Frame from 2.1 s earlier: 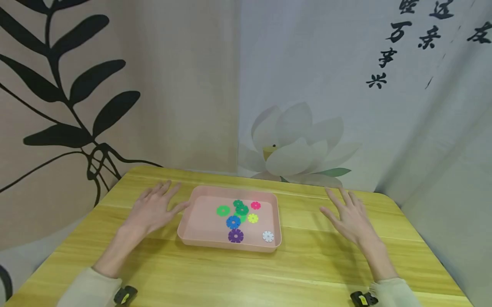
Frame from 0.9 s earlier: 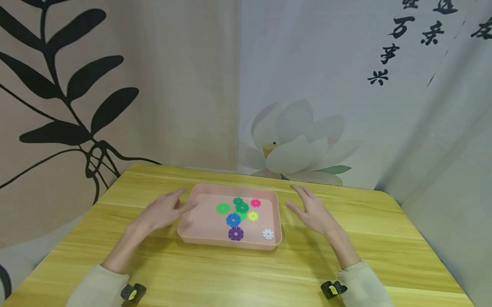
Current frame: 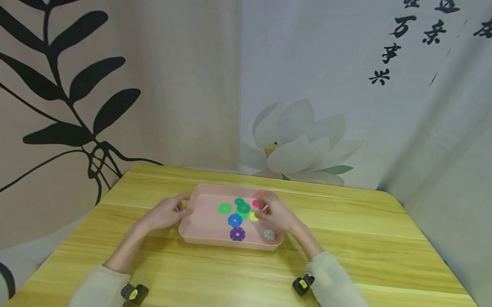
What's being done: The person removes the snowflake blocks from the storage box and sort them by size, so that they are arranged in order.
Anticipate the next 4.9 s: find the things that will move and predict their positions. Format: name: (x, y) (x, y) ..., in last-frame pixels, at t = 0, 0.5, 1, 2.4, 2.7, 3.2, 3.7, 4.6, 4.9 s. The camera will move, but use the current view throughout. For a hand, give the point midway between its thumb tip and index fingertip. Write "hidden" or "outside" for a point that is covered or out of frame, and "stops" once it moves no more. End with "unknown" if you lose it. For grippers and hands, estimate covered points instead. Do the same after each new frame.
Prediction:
small yellow snowflake block: (254, 217) (254, 215) (254, 217) (290, 211) stops
right hand: (250, 210) (250, 216) (250, 215) (289, 210) (288, 212) (288, 206) (270, 204) (251, 231) (247, 230)

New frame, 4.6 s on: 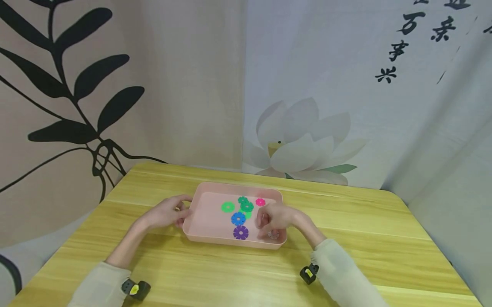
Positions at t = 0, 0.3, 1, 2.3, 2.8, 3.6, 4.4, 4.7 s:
small white snowflake block: (273, 234) (271, 233) (263, 228) (292, 201) (305, 209) (303, 214) stops
right hand: (254, 230) (251, 229) (255, 227) (289, 200) (302, 209) (301, 211) (281, 199) (268, 197)

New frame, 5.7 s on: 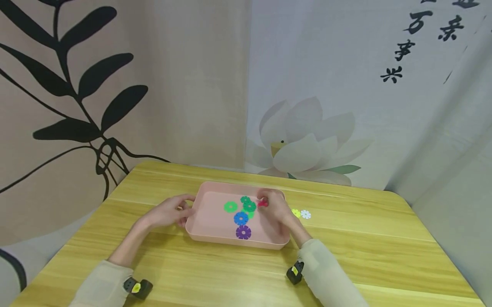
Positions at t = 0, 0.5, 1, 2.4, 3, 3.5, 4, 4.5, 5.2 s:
small pink snowflake block: (263, 203) (261, 207) (274, 198) (317, 215) stops
right hand: (254, 202) (255, 206) (270, 196) (314, 215) (311, 208) (288, 196) (256, 198) (244, 198) (241, 202)

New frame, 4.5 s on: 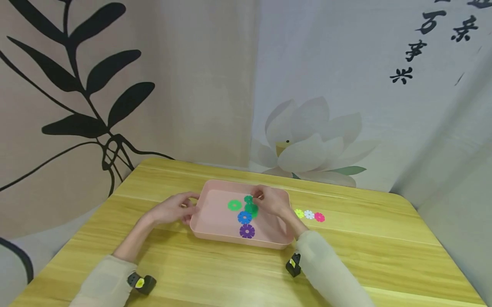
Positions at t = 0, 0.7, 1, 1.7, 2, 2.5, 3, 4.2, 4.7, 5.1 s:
small dark green snowflake block: (249, 200) (249, 202) (250, 201) (274, 195) (290, 196) (316, 207) (332, 217) hidden (331, 220) (331, 220)
right hand: (248, 197) (245, 201) (247, 199) (271, 193) (287, 194) (313, 204) (330, 216) (304, 201) (266, 202) (247, 207)

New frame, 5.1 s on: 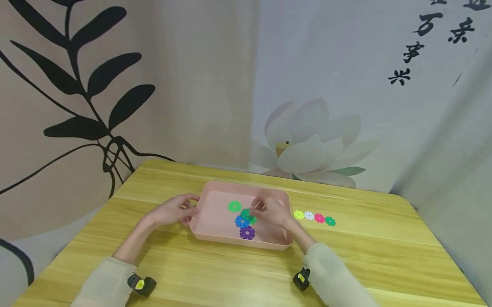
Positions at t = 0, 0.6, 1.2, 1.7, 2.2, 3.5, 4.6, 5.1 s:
large dark green snowflake block: (248, 214) (249, 214) (271, 205) (302, 205) (338, 215) (342, 224) stops
right hand: (247, 209) (245, 211) (267, 202) (298, 203) (333, 214) (328, 209) (244, 212) (238, 219)

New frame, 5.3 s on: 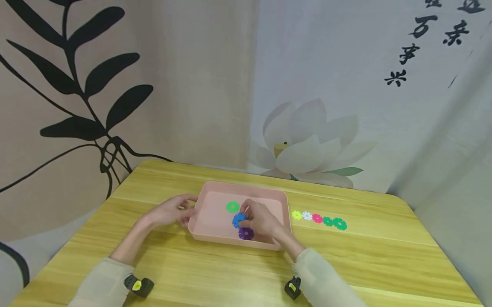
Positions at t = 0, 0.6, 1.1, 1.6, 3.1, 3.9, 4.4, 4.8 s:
large blue snowflake block: (240, 221) (266, 210) (307, 208) (345, 217) hidden (353, 226) stops
right hand: (236, 218) (262, 207) (304, 205) (341, 216) (330, 210) (265, 210) (241, 215) (241, 218)

